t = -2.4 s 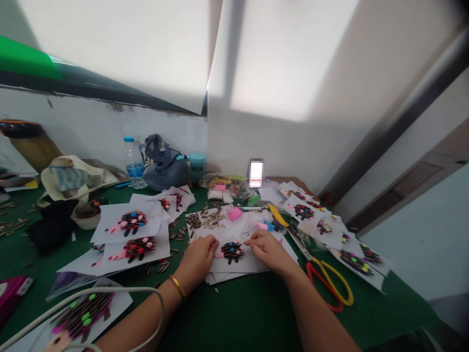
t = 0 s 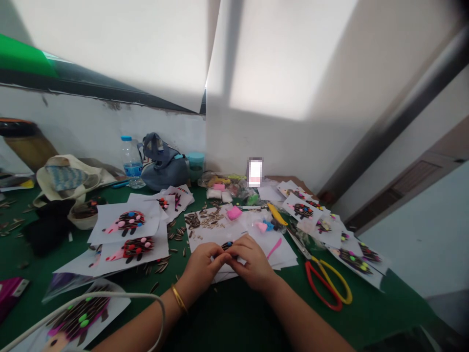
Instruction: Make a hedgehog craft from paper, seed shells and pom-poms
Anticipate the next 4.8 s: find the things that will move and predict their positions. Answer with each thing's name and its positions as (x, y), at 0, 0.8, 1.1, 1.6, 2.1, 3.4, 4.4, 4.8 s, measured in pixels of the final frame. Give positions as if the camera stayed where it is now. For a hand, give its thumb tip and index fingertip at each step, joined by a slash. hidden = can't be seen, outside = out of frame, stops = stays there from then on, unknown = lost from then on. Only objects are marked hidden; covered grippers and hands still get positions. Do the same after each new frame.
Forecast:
small plastic bag of blue clay: (268, 225) (268, 225) (268, 225) (268, 225) (268, 225) (269, 225) (233, 241) (237, 239)
left hand: (229, 252)/(226, 260) (219, 246)/(219, 243) (220, 253)/(218, 251) (223, 267)/(225, 261) (223, 267)/(224, 260) (217, 251)/(220, 251) (220, 242)/(216, 241) (219, 240)/(222, 242)
right hand: (227, 258)/(224, 256) (236, 255)/(234, 256) (234, 256)/(234, 256) (235, 256)/(235, 255) (233, 256)/(233, 255) (274, 227)/(271, 218) (240, 241)/(234, 235) (240, 239)/(238, 236)

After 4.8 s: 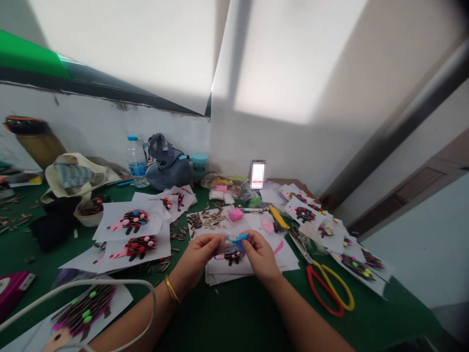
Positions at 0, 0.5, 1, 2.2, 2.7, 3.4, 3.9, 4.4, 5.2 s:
small plastic bag of blue clay: (240, 241) (237, 246) (234, 249) (234, 253) (236, 249) (236, 250) (234, 251) (234, 250) (240, 243)
left hand: (221, 240)/(224, 243) (228, 248)/(231, 245) (232, 254)/(234, 252) (231, 250)/(230, 257) (231, 251)/(229, 257) (232, 256)/(234, 256) (230, 253)/(231, 254) (227, 253)/(231, 250) (216, 238)/(216, 231)
right hand: (242, 240)/(240, 238) (240, 243)/(240, 244) (234, 249)/(238, 251) (230, 262)/(228, 242) (234, 256)/(231, 238) (234, 248)/(238, 250) (233, 248)/(237, 250) (232, 250)/(236, 251) (241, 241)/(244, 241)

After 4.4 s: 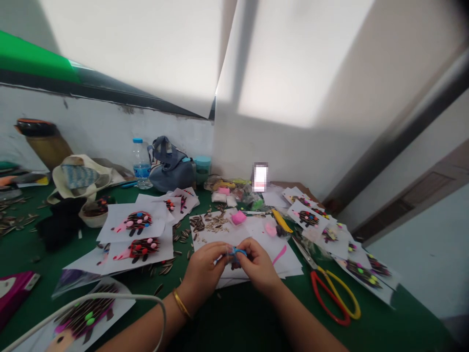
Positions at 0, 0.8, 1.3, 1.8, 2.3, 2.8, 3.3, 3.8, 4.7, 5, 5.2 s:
small plastic bag of blue clay: (237, 253) (244, 247) (241, 251) (247, 248) (253, 241) (235, 256) (237, 268) (231, 276) (232, 276) (233, 277) (240, 250)
left hand: (230, 256)/(234, 254) (219, 241)/(219, 234) (227, 250)/(232, 242) (227, 249)/(230, 241) (216, 234)/(218, 232) (224, 244)/(220, 250) (232, 252)/(229, 257) (232, 255)/(229, 260) (233, 256)/(229, 263) (232, 255)/(228, 262) (229, 248)/(228, 244)
right hand: (236, 253)/(239, 254) (244, 245)/(247, 245) (239, 250)/(243, 249) (246, 244)/(247, 244) (253, 239)/(251, 231) (239, 251)/(234, 256) (239, 252)/(241, 256) (236, 258)/(236, 259) (239, 262)/(240, 262) (244, 263)/(245, 263) (256, 236)/(256, 239)

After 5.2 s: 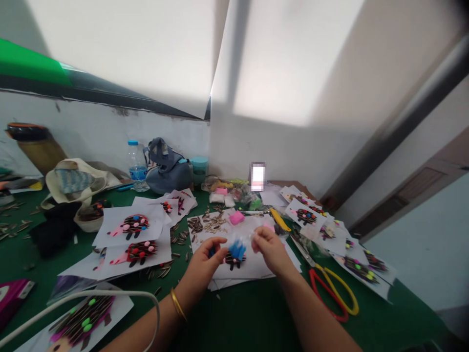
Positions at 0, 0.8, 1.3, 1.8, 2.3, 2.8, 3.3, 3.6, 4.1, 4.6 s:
small plastic bag of blue clay: (237, 250) (245, 218) stops
small plastic bag of light pink clay: (264, 230) (251, 234) (228, 259) (227, 264) (225, 266) (227, 280) (229, 272) (228, 271) (228, 274) (257, 221)
left hand: (227, 249)/(226, 245) (224, 246)/(224, 238) (227, 249)/(227, 262) (227, 251)/(225, 260) (228, 252)/(225, 261) (234, 258)/(229, 264) (232, 253)/(226, 260) (231, 251)/(227, 259) (233, 255)/(227, 261) (224, 246)/(222, 240)
right hand: (254, 236)/(254, 239) (251, 236)/(249, 228) (238, 250)/(235, 250) (235, 256)/(235, 258) (233, 258)/(237, 260) (236, 264)/(238, 263) (238, 258)/(241, 260) (238, 256)/(240, 258) (240, 262)/(243, 262) (258, 226)/(259, 214)

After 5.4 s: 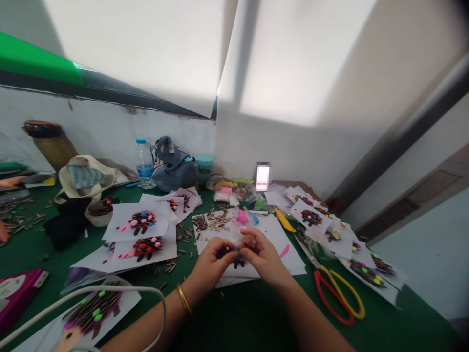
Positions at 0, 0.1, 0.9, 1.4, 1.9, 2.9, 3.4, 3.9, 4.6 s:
small plastic bag of black clay: (237, 250) (236, 249) (231, 269) (233, 273) (233, 272) (232, 269) (231, 271) (232, 270) (252, 209)
left hand: (235, 252)/(233, 247) (233, 249)/(230, 253) (232, 248)/(230, 256) (235, 254)/(233, 261) (235, 252)/(233, 259) (234, 250)/(233, 256) (232, 250)/(231, 258) (230, 250)/(229, 259) (226, 244)/(224, 236)
right hand: (242, 251)/(242, 234) (240, 255)/(242, 242) (241, 255)/(242, 253) (239, 257)/(240, 260) (240, 256)/(242, 258) (243, 256)/(246, 257) (240, 256)/(245, 259) (241, 254)/(245, 259) (251, 231)/(246, 230)

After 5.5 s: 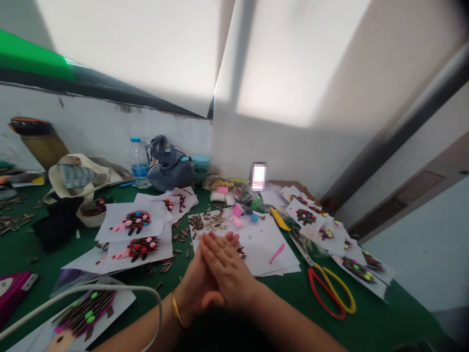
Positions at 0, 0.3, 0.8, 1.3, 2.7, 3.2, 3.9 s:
left hand: (203, 234)/(232, 230) (196, 233)/(228, 228) (196, 232)/(225, 225) (196, 228)/(225, 224) (230, 249)/(229, 259) (230, 246)/(229, 259) (227, 245)/(230, 240)
right hand: (203, 305)/(205, 242) (205, 313)/(208, 247) (197, 330)/(197, 258) (210, 293)/(211, 243) (229, 254)/(226, 249) (230, 254)/(229, 246) (237, 246)/(230, 235)

